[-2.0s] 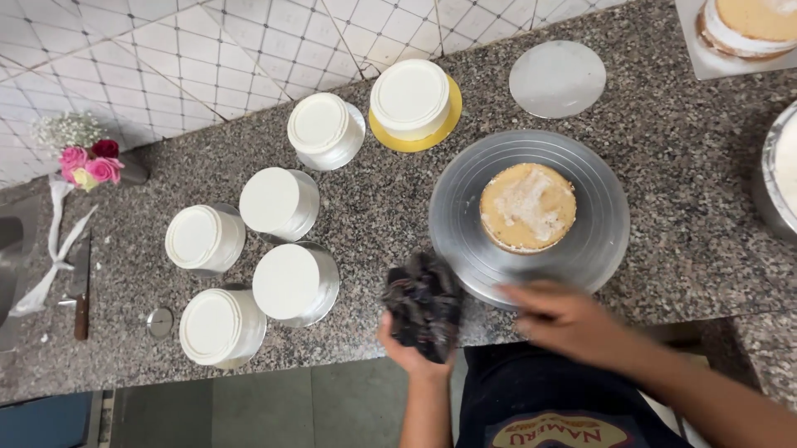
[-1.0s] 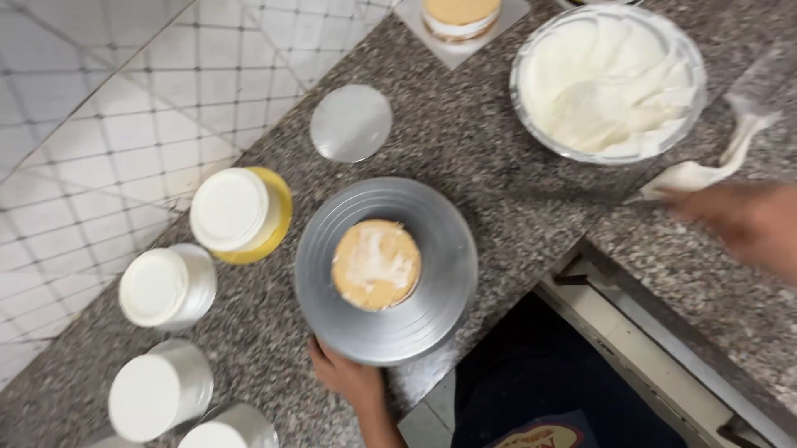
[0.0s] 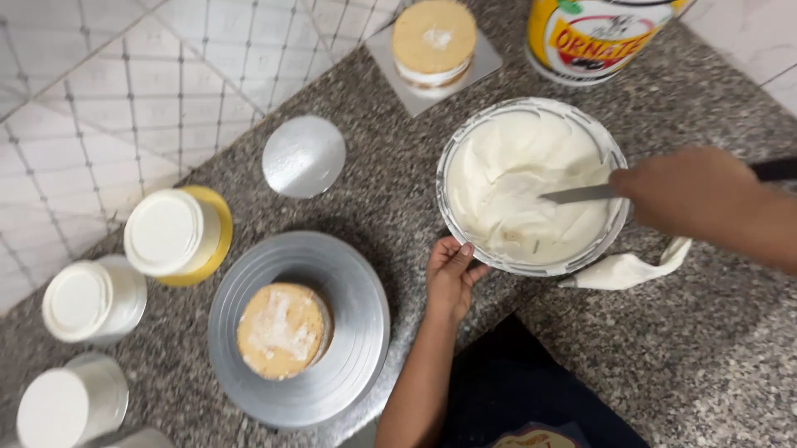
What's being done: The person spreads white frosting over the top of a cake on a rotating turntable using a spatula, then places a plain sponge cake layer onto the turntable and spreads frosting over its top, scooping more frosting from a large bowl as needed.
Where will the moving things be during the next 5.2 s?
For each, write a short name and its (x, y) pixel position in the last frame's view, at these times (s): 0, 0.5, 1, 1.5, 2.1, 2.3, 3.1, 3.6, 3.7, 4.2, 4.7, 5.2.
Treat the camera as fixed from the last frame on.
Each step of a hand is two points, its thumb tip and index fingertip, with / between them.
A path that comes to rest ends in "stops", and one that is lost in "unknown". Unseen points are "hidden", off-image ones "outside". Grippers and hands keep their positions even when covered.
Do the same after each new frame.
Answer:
metal icing spatula with black handle: (604, 192) (575, 189) (574, 233) (570, 244) (526, 271) (530, 324) (574, 268) (561, 270) (562, 279) (422, 280) (472, 219) (546, 211)
large bowl of white frosting: (533, 187) (511, 186) (507, 188) (512, 192) (499, 196) (499, 196) (503, 192) (519, 187) (517, 187) (533, 186) stops
left hand: (466, 244)/(467, 242) (457, 252)/(457, 248) (455, 258)/(453, 255) (456, 262)/(451, 259) (455, 271)/(451, 268) (453, 272)/(448, 270) (456, 272)/(454, 269) (469, 273)/(468, 268) (468, 279)/(468, 271) (434, 406)/(455, 389) (404, 417)/(424, 412) (336, 418)/(345, 397)
right hand: (636, 221)/(620, 216) (613, 229)/(572, 224) (611, 257)/(603, 257) (596, 258)/(592, 251) (539, 312)/(540, 284) (544, 395)/(545, 346) (635, 265)/(604, 247) (585, 276)/(584, 272) (587, 287)/(584, 284) (469, 319)/(456, 283) (537, 245)/(511, 231) (598, 231)/(596, 235)

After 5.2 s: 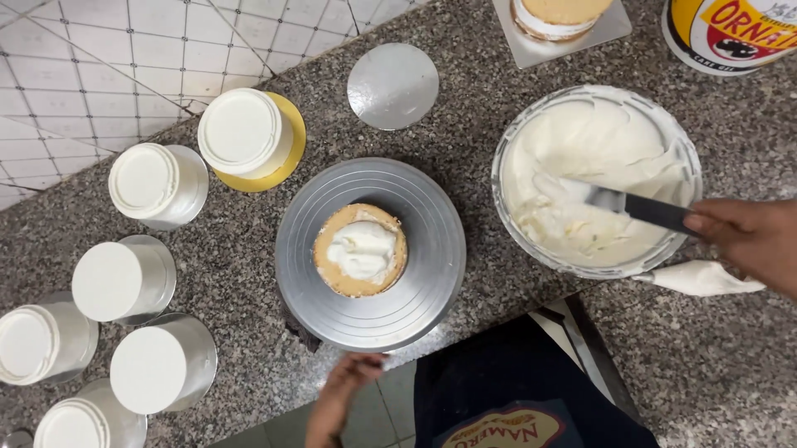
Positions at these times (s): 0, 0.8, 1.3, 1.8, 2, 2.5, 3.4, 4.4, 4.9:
metal icing spatula with black handle: (629, 204) (636, 267) (464, 264) (441, 273) (437, 271) (453, 254) (451, 262) (445, 272) (453, 260)
round metal cake turntable: (371, 254) (371, 250) (358, 267) (337, 273) (336, 265) (344, 260) (345, 262) (346, 260) (351, 258)
round layered sponge cake: (360, 250) (360, 250) (360, 250) (340, 264) (339, 258) (344, 255) stops
left hand: (363, 366)/(372, 348) (353, 342)/(362, 330) (321, 334)/(324, 327) (302, 332)/(314, 317) (312, 332)/(318, 325) (361, 358)/(371, 349) (351, 355)/(360, 344) (343, 350)/(354, 350) (351, 351)/(361, 348)
right hand: (686, 235)/(678, 239) (669, 280)/(660, 279) (514, 321)/(495, 270) (485, 313)/(458, 265) (488, 317)/(472, 271) (494, 309)/(474, 265) (487, 322)/(474, 274) stops

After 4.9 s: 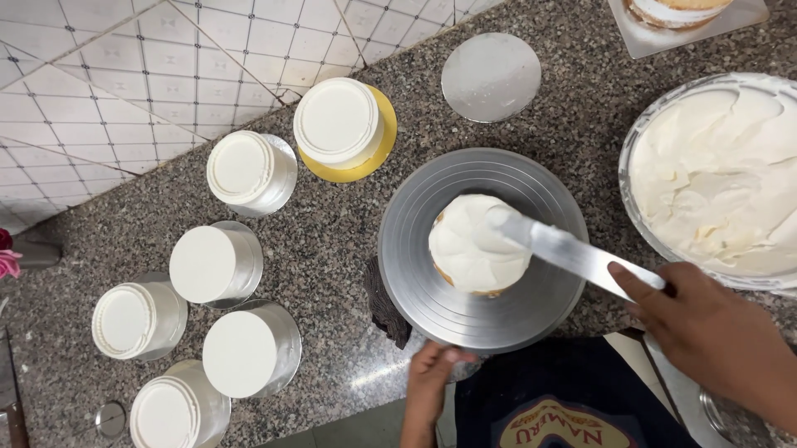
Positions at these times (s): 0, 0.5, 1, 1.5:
metal icing spatula with black handle: (583, 260) (566, 279) (560, 280) (571, 272)
left hand: (454, 349)/(463, 347) (477, 360)/(485, 356) (460, 351)/(472, 351) (452, 349)/(462, 348)
right hand: (629, 330)/(611, 278) (614, 337)/(595, 286) (624, 336)/(599, 282) (628, 329)/(610, 280)

